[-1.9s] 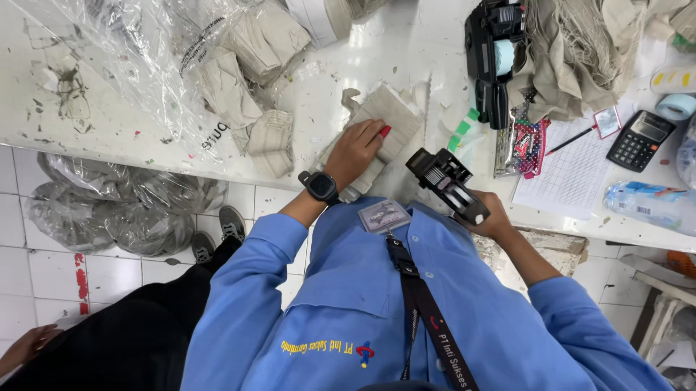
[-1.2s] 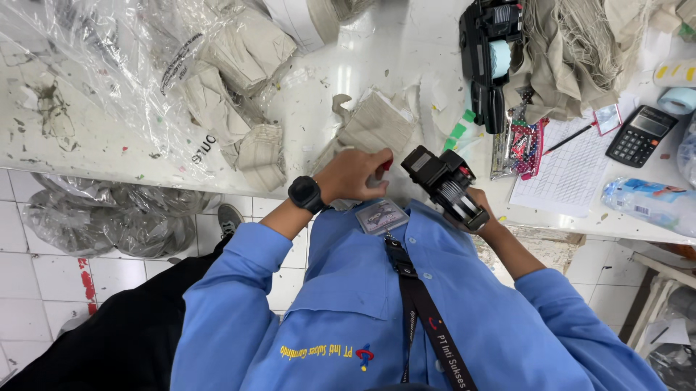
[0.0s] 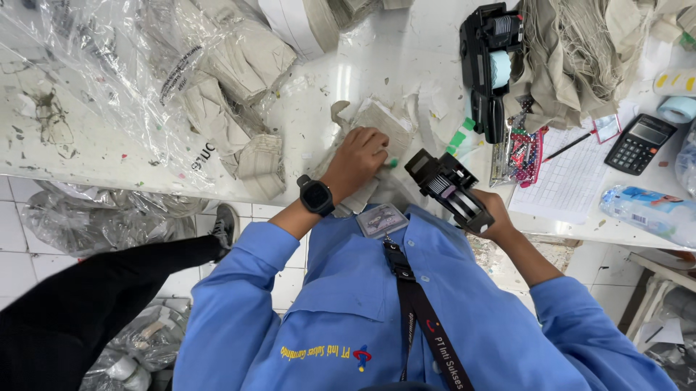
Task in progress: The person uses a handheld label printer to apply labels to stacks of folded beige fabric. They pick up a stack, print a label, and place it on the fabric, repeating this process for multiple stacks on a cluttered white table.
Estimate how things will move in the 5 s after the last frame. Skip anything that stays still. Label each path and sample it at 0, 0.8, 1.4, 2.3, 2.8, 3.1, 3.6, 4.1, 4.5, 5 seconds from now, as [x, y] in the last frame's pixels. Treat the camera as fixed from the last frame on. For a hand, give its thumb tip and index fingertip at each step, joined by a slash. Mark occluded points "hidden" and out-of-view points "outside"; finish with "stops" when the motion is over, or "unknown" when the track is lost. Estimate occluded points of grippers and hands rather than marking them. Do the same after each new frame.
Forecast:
black label gun with green labels: [447, 188] [452, 188] [431, 176] [441, 178] [440, 176] [433, 173] [450, 178] [440, 172] [433, 168] [446, 180]
left hand: [385, 153]/[380, 160] [382, 151]/[382, 154] [384, 150]/[383, 153] [385, 151]/[384, 152] [383, 147]/[378, 153] [388, 148]/[384, 149] [384, 146]/[380, 155] [382, 143]/[386, 146] stops
right hand: [455, 228]/[468, 215] [457, 217]/[471, 215] [437, 214]/[447, 204] [448, 216]/[457, 206] [449, 208]/[457, 198] [446, 209]/[456, 196] [457, 209]/[467, 206] [439, 200]/[452, 201] [447, 207]/[450, 189] [449, 211]/[461, 206]

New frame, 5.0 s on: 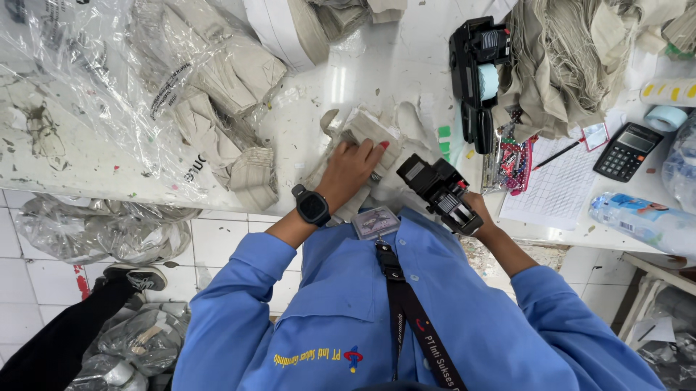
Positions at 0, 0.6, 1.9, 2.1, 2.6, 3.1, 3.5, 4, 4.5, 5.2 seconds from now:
black label gun with green labels: [438, 191] [435, 178] [448, 174] [440, 171] [448, 166] [450, 172] [432, 166] [488, 206] [470, 270] [467, 263]
left hand: [376, 158]/[377, 158] [375, 152]/[379, 148] [377, 151]/[377, 155] [374, 151]/[377, 147] [371, 155]/[378, 150] [372, 146]/[374, 155] [369, 150]/[373, 152] [400, 252]/[412, 213] [458, 302]/[461, 260] [466, 297]/[453, 238]
right hand: [441, 221]/[453, 217] [440, 211]/[451, 209] [444, 205]/[458, 202] [452, 205]/[459, 193] [455, 203]/[476, 205] [458, 212]/[471, 202] [444, 201]/[454, 194] [545, 281]/[523, 233] [533, 318]/[513, 284] [538, 289]/[499, 280]

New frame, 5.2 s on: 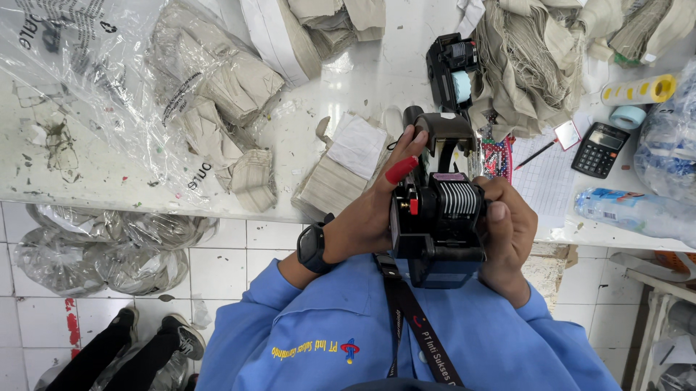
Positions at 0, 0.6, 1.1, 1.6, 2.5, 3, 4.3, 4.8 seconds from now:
black label gun with green labels: [439, 200] [437, 201] [439, 200] [440, 203] [454, 205] [577, 203] [597, 286] [564, 275]
left hand: [443, 237]/[421, 166] [441, 243]/[417, 168] [440, 235]/[420, 168] [443, 242]/[423, 167] [454, 246]/[438, 165] [549, 229]/[599, 167] [583, 313]/[662, 258] [538, 317]/[610, 239]
right hand: [499, 212]/[470, 219] [500, 222]/[475, 210] [495, 218]/[473, 210] [498, 218]/[472, 218] [530, 243]/[492, 233] [658, 270]/[632, 229] [640, 340]/[588, 331] [629, 340]/[607, 303]

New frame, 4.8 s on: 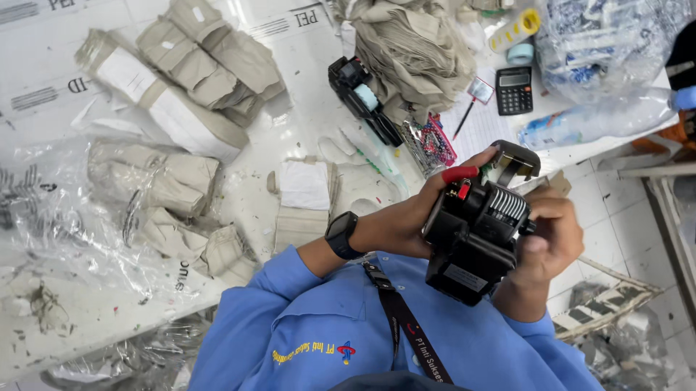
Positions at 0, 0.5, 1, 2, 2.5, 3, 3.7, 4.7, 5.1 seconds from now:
black label gun with green labels: [478, 219] [414, 169] [367, 156] [369, 151] [369, 151] [369, 151] [356, 150] stops
beige fabric stack with white paper: [303, 202] [303, 202] [300, 211] [285, 94] outside [392, 10] stops
tied beige fabric bundle: [198, 243] [198, 243] [198, 243] [198, 243] [198, 243] [198, 243] [189, 244] [266, 196] [264, 214]
left hand: [467, 264]/[480, 177] [393, 245]/[367, 149] [306, 232]/[309, 220] [286, 111]/[272, 92] [352, 67]/[325, 46] [291, 191]/[283, 181] [208, 251]/[165, 270] [261, 210]/[212, 177] [261, 186]/[263, 169]
right hand: [539, 250]/[526, 225] [451, 206]/[422, 132] [373, 189]/[401, 172] [291, 109]/[305, 84] [396, 4]/[407, 18] [419, 93]/[425, 80] [357, 176]/[386, 143] [284, 202]/[274, 189] [279, 184]/[283, 155]

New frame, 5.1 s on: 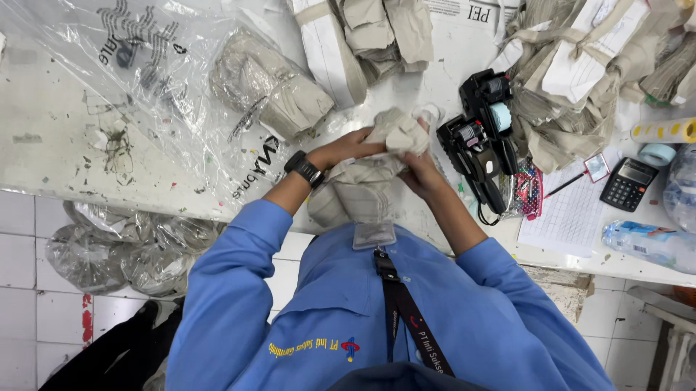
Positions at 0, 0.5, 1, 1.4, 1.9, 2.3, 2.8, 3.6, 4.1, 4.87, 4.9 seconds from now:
black label gun with green labels: [471, 157] [471, 157] [471, 157] [488, 161] [479, 162] [471, 95] [468, 36] stops
black label gun with blue roll: [493, 116] [493, 116] [493, 116] [489, 113] [525, 132] [635, 224] [611, 290] [591, 236] [659, 291] [667, 316] [664, 316]
tied beige fabric bundle: [370, 174] [375, 174] [366, 185] [355, 174] stops
left hand: [399, 149]/[392, 133] [341, 187]/[360, 144] [399, 172]/[408, 144] [488, 139]/[485, 123] [513, 187]/[459, 143] [496, 124]/[464, 99] [634, 318]/outside [616, 273]/[631, 229] [682, 321]/outside [687, 346]/outside [683, 347]/outside
right hand: [402, 154]/[408, 129] [398, 194]/[427, 183] [526, 137]/[526, 135] [485, 132]/[510, 128] [534, 155]/[556, 152] [634, 264]/[658, 265] [670, 319]/[678, 248] outside/[662, 260] outside outside outside

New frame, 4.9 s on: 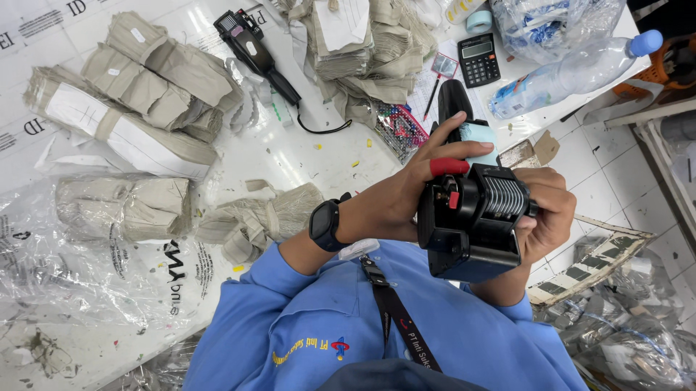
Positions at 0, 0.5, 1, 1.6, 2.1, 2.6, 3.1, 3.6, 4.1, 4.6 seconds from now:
black label gun with blue roll: [471, 203] [469, 204] [429, 211] [289, 251] [265, 208] [274, 255] [279, 242] [278, 243] [263, 232] [301, 205]
left hand: [458, 239]/[466, 174] [456, 237]/[462, 181] [428, 241]/[428, 178] [323, 278]/[275, 217] [292, 230]/[263, 184] [269, 231]/[280, 193] [278, 214]/[289, 187] [272, 225]/[275, 202] [245, 231]/[232, 197] [285, 243]/[262, 223]
right hand: [531, 220]/[522, 202] [535, 216]/[513, 215] [497, 208]/[482, 214] [364, 225]/[357, 186] [311, 244]/[307, 185] [293, 236]/[280, 229] [281, 220]/[275, 209] [300, 194]/[297, 195] [307, 228]/[278, 193] [342, 226]/[353, 216]

